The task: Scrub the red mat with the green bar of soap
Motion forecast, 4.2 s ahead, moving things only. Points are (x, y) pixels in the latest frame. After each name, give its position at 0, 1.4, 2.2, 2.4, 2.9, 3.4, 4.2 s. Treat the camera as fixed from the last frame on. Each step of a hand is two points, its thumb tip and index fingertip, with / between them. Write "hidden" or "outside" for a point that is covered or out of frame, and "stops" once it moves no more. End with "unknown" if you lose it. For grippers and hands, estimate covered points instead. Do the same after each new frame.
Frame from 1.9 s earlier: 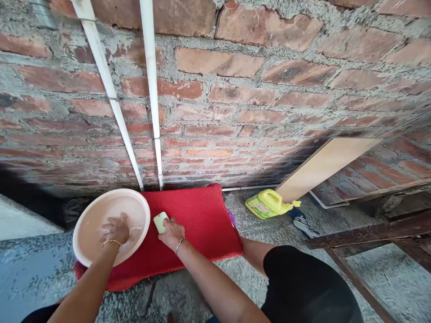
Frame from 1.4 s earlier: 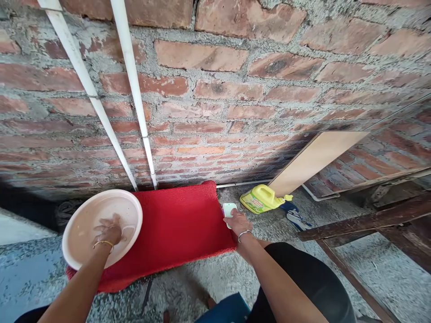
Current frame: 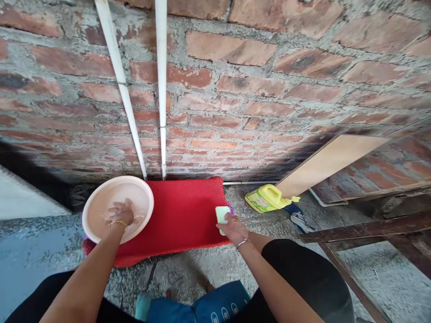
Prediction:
green bar of soap: (222, 217) (175, 248) (222, 244) (197, 228) (159, 210) (226, 207) (171, 194)
right hand: (217, 224)/(223, 219) (180, 262)/(178, 252) (224, 253)/(220, 245) (202, 242)/(200, 234) (156, 221)/(159, 211) (225, 212)/(228, 208) (169, 203)/(172, 195)

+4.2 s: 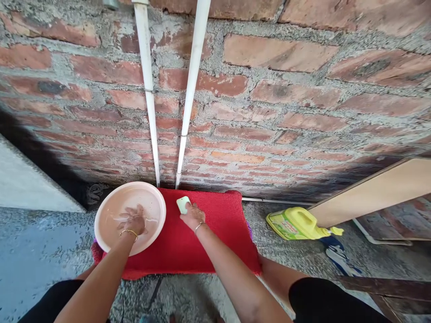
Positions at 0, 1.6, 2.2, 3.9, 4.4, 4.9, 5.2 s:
green bar of soap: (184, 205) hidden (171, 193) (231, 213) (217, 226) (172, 220) (216, 221)

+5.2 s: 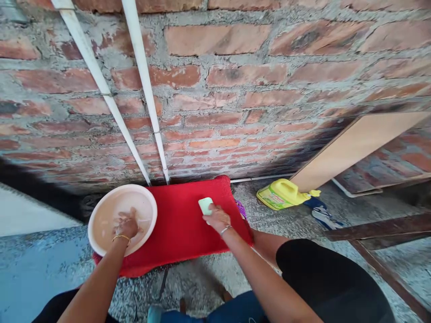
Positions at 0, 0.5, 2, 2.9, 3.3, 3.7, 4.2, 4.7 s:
green bar of soap: (206, 207) (214, 211) (196, 271) (190, 235) (168, 228) (164, 214) (177, 205) (199, 204)
left hand: (140, 227)/(131, 208) (137, 227)/(132, 210) (199, 280)/(187, 252) (192, 241)/(180, 229) (176, 231)/(163, 225) (172, 217)/(160, 211) (184, 210)/(173, 203) (201, 209)/(192, 199)
right hand: (206, 217)/(208, 209) (210, 218)/(215, 214) (205, 274)/(195, 268) (217, 222)/(218, 215) stops

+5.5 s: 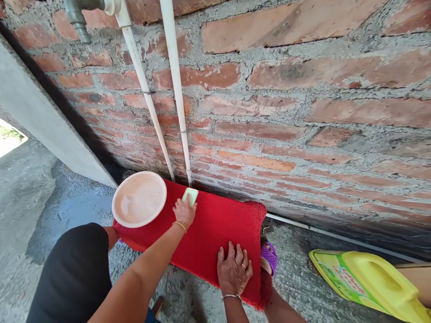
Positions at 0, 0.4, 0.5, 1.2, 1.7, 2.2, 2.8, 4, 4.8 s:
green bar of soap: (190, 197) (214, 213) (221, 221) (214, 232) (195, 227) (174, 218) (173, 214) (182, 229) (173, 230)
left hand: (194, 204)/(187, 195) (213, 222)/(209, 207) (218, 228)/(215, 212) (212, 241)/(209, 222) (197, 237)/(193, 221) (177, 225)/(172, 212) (177, 221)/(171, 210) (183, 239)/(179, 223) (176, 240)/(172, 225)

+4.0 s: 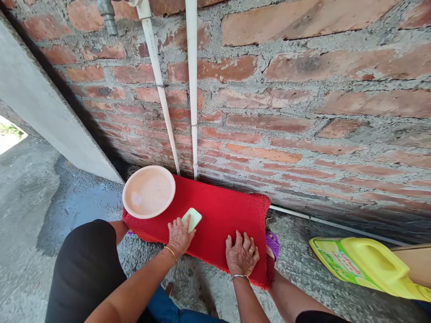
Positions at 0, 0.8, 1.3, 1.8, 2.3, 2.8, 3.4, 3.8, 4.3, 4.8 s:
green bar of soap: (191, 220) (183, 221) (190, 227) (204, 231) (214, 217) (202, 201) (200, 195) (192, 188) (205, 195) (218, 205)
left hand: (193, 229)/(188, 215) (186, 230)/(181, 216) (192, 237)/(187, 222) (203, 239)/(198, 223) (212, 225)/(208, 210) (205, 210)/(198, 199) (204, 202)/(197, 192) (197, 194)/(189, 186) (207, 203)/(200, 192) (220, 213)/(214, 200)

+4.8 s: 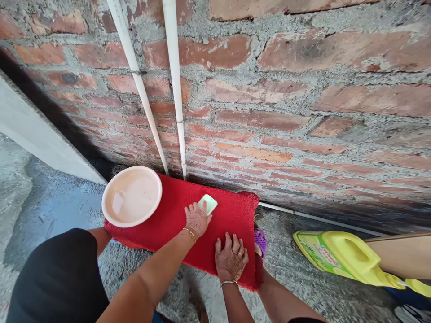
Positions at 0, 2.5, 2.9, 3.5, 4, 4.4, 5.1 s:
green bar of soap: (207, 205) hidden (225, 229) (205, 210) (185, 196) (201, 193) (223, 190)

